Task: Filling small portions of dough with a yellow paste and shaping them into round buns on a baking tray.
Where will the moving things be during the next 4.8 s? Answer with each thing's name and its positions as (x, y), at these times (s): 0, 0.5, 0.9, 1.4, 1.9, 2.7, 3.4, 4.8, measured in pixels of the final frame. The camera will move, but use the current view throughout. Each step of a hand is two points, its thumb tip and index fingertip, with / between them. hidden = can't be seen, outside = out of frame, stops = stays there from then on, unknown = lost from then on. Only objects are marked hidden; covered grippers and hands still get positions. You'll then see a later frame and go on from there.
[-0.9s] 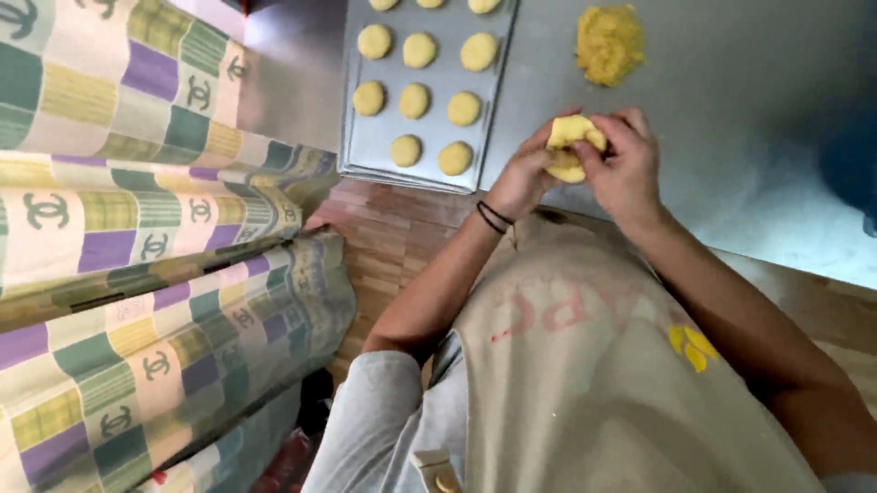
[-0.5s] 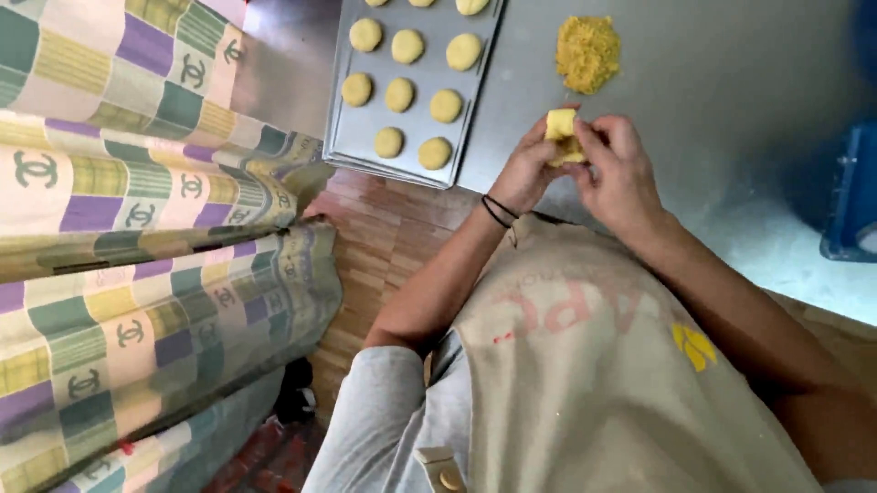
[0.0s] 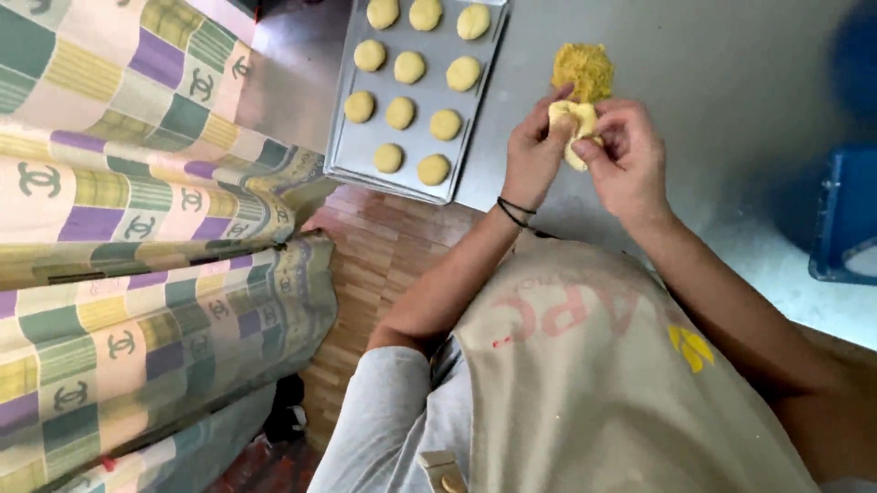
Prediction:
pale yellow filled dough bun: (574, 131) (558, 128) (530, 124) (557, 137) (563, 214) (487, 186) hidden (356, 152)
left hand: (572, 120)/(577, 106) (522, 125)/(553, 98) (497, 99)/(512, 90) (542, 114)/(526, 60) (490, 200)/(480, 177) (358, 224)/(355, 216) (383, 150)/(359, 125) (343, 141)/(344, 142)
right hand: (581, 139)/(598, 130) (541, 132)/(544, 117) (506, 123)/(502, 105) (544, 119)/(544, 106) (560, 191)/(559, 190) (453, 171)/(461, 147) (489, 214)/(483, 212) (460, 214)/(468, 205)

